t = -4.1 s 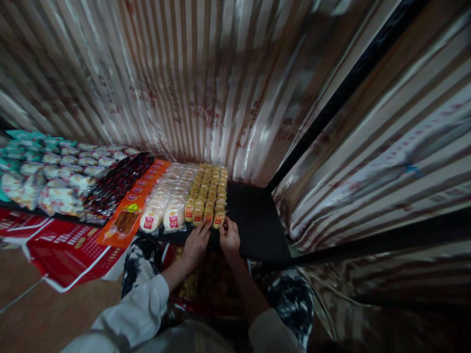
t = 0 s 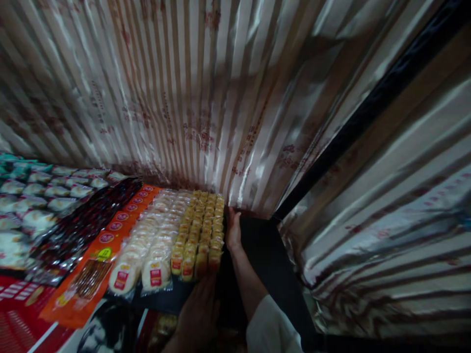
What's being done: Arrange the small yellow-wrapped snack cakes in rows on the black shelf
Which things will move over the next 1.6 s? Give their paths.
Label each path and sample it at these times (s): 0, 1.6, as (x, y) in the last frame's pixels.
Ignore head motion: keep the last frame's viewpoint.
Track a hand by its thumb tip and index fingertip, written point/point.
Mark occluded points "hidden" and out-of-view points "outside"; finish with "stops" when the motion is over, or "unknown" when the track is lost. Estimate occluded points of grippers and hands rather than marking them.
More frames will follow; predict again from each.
left hand: (215, 302)/(219, 279) outside/(186, 340)
right hand: (240, 214)/(229, 207) outside/(181, 337)

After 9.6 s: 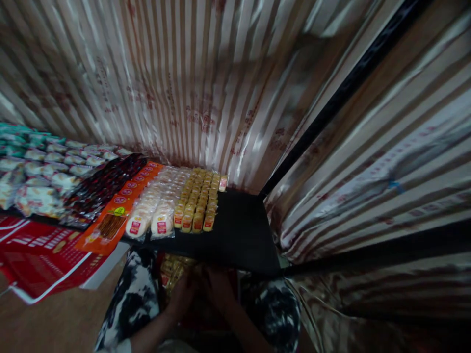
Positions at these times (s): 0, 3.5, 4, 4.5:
small yellow-wrapped snack cake: hidden hidden (180, 273) (204, 261)
right hand: (205, 275)/(202, 269) (183, 281)/(182, 268) (187, 280)/(185, 274) (210, 267)/(209, 253)

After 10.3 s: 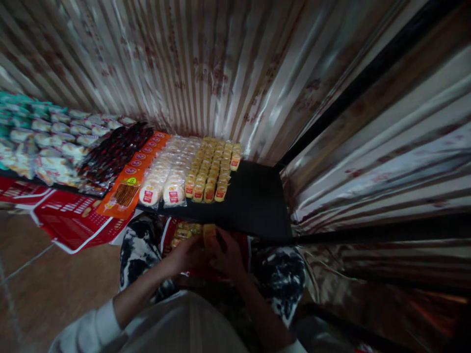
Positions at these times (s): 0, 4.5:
small yellow-wrapped snack cake: (210, 236) (235, 166)
right hand: (213, 238)/(212, 228) (204, 242)/(203, 238)

